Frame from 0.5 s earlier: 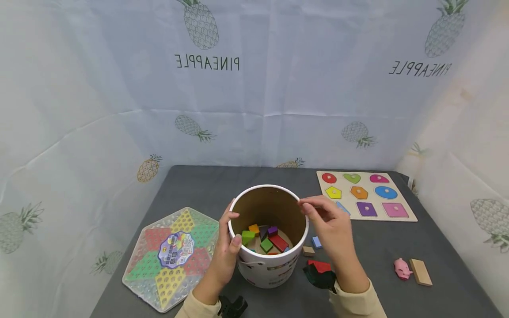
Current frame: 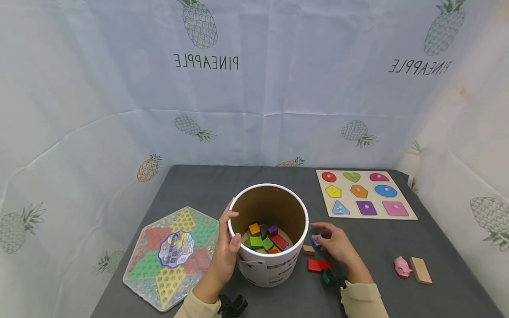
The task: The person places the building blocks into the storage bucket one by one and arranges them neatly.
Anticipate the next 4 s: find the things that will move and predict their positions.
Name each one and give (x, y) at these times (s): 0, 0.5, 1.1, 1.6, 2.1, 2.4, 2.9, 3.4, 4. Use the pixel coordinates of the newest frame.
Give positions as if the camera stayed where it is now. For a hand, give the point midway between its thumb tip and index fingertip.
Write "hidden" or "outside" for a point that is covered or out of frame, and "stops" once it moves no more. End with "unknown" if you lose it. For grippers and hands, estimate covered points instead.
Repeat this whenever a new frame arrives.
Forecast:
small blue block: (317, 241) (317, 231) (275, 209) (258, 248) (258, 248) (258, 248) (258, 248) (258, 248) hidden
small plain wooden block: (308, 250) (308, 250) (308, 250) (308, 250) (308, 249) (307, 245) (311, 228) (316, 203) (264, 241)
right hand: (314, 233) (315, 230) (271, 217) (305, 204) (299, 250) (307, 243) (302, 247) (305, 204) (274, 217)

